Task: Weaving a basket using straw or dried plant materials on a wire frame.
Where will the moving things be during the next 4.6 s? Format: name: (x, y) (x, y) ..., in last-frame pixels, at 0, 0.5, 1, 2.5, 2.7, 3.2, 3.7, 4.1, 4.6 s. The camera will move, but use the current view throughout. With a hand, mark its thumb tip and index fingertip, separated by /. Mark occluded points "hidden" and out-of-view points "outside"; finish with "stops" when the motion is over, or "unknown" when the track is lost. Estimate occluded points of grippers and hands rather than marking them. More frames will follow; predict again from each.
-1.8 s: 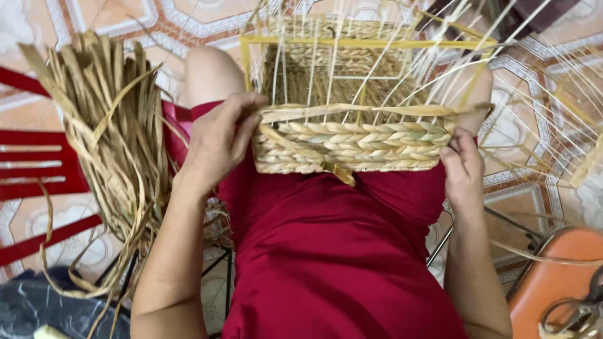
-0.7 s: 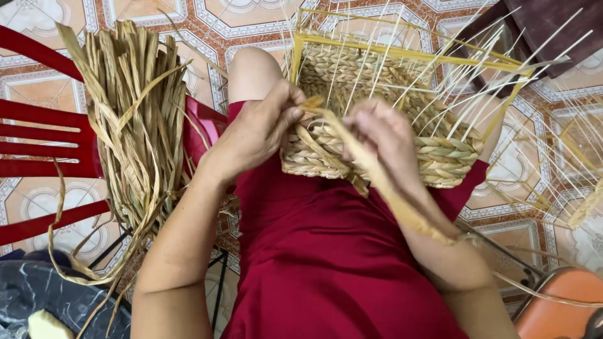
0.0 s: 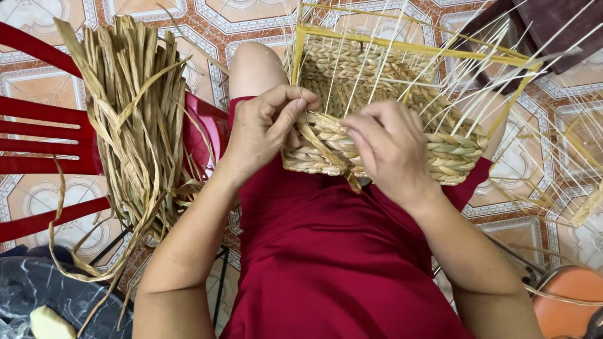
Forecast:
long dried straw strand: (363, 130) (365, 135) hidden (369, 118) (403, 104) (419, 95) (393, 138) (401, 136) (405, 161)
short dried straw strand: (328, 155) (340, 145) (344, 115) hidden (359, 136) (387, 168) (387, 168) (381, 156) (398, 108)
left hand: (303, 101)/(313, 96) (311, 111)/(313, 103) (316, 119)/(311, 112) (350, 124)/(348, 116) (340, 114)/(326, 112) (337, 109)/(334, 111) (353, 109)/(353, 118) (335, 101)/(341, 82) (361, 129)/(353, 126)
right hand: (347, 136)/(348, 126) (368, 161)/(369, 154) (346, 120)/(340, 89) (382, 124)/(386, 113) (373, 143)/(367, 128) (401, 109)/(395, 103) (405, 150)/(410, 143) (382, 168)/(393, 158) (430, 118)/(420, 114)

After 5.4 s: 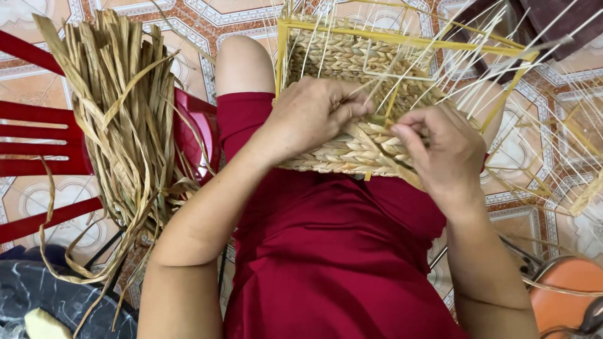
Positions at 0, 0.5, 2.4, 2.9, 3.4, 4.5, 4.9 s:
short dried straw strand: (384, 122) (399, 134) hidden (396, 131) (396, 131) (374, 128) (375, 122)
long pale straw strand: hidden hidden (326, 132) (343, 172) hidden (492, 207) (394, 122)
left hand: (363, 113)/(366, 110) (305, 99)/(310, 76) (259, 173)/(254, 162) (86, 143)/(89, 140) (192, 97)/(193, 82) (354, 127)/(362, 114) (356, 114)/(353, 105)
right hand: (393, 127)/(406, 125) (425, 132)/(429, 127) (355, 114)/(346, 111) outside/(593, 106) unknown

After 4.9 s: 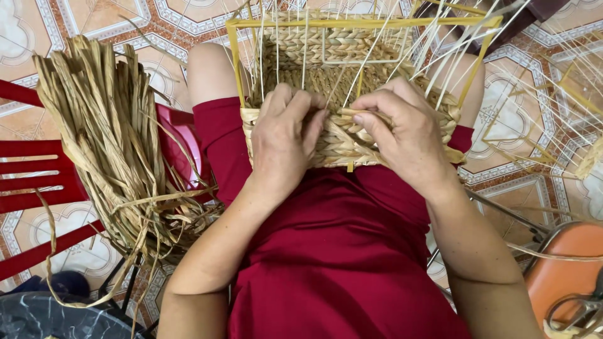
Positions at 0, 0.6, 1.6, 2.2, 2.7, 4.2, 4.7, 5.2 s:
long dried straw strand: (367, 151) (415, 149) (400, 157) (383, 162) (386, 158) (415, 86) (411, 108) (409, 131)
long pale straw strand: (363, 113) (331, 116) hidden (354, 111) (380, 116) (362, 129) (386, 139) (389, 91)
left hand: (323, 110)/(317, 103) (315, 127)/(309, 123) (330, 117)/(331, 109) (335, 105)/(333, 106) (335, 96)/(337, 96) (342, 100)/(334, 99) (346, 102)/(345, 108) (339, 93)/(347, 85)
right hand: (354, 117)/(358, 110) (323, 121)/(332, 109) (351, 94)/(354, 94) (416, 106)/(392, 102) (405, 126)/(415, 120) (367, 106)/(363, 90) (376, 81)/(370, 74) (397, 100)/(393, 89)

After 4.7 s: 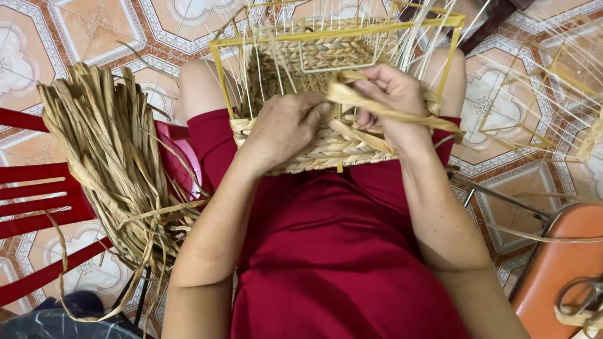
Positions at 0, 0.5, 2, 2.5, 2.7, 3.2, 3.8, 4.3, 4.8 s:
woven basket on yellow wire frame: (332, 96) (336, 94) (313, 105) (310, 106) (310, 106) (320, 98) (325, 101) (328, 96) (325, 100)
long dried straw strand: (386, 111) (387, 134) (364, 145) (373, 149) (367, 144) (367, 144) (354, 148) (396, 137) (379, 148)
long pale straw strand: (372, 141) (371, 94) (335, 192) (388, 134) (408, 135) (470, 148) (395, 129) (442, 118) (413, 137)
left hand: (328, 108)/(329, 114) (321, 101)/(328, 93) (224, 119)/(223, 106) (218, 120)/(219, 109) (219, 123)/(219, 112) (220, 116)/(220, 105) (335, 138)/(345, 116) (349, 117)/(350, 109) (341, 121)/(338, 113)
right hand: (357, 86)/(351, 79) (380, 102)/(375, 92) (378, 171)/(370, 158) (408, 170)/(396, 164) (462, 141)/(453, 139) (550, 153)/(537, 145) (374, 167)/(381, 148) (433, 156)/(425, 148) (362, 99)/(359, 85)

